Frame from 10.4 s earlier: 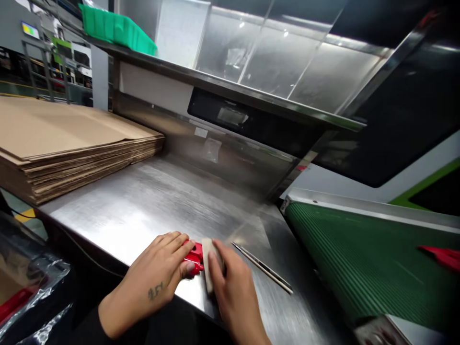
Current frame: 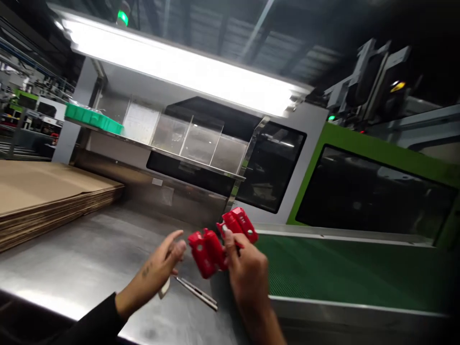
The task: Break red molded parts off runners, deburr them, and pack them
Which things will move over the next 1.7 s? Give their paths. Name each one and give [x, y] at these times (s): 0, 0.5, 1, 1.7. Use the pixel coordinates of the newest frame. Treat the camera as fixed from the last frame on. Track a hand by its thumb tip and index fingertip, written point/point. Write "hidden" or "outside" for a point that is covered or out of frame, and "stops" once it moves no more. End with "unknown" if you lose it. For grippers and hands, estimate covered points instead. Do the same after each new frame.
red molded plastic shell: [206, 253] [148, 274] [138, 285] [119, 298]
red molded plastic shell: [240, 225] [191, 281] [183, 302] outside
red plastic runner: [221, 235] [171, 278] [161, 292] [141, 326]
left hand: [184, 251]/[185, 240] [155, 250]/[159, 257] [150, 267]/[156, 259] [129, 295]/[136, 278]
right hand: [229, 234]/[226, 247] [200, 283]/[217, 258] [181, 297]/[176, 284] [174, 324]/[168, 316]

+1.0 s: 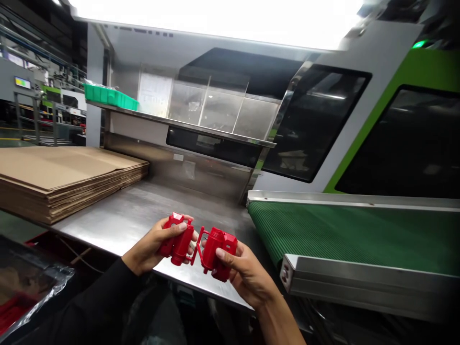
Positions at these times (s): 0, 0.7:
red molded plastic shell: [178, 239] [164, 247]
red molded plastic shell: [219, 253] [213, 287]
red plastic runner: [198, 244] [185, 267]
left hand: [187, 225]/[190, 219] [172, 243]/[175, 233]
right hand: [217, 249]/[210, 240] [214, 268]/[207, 262]

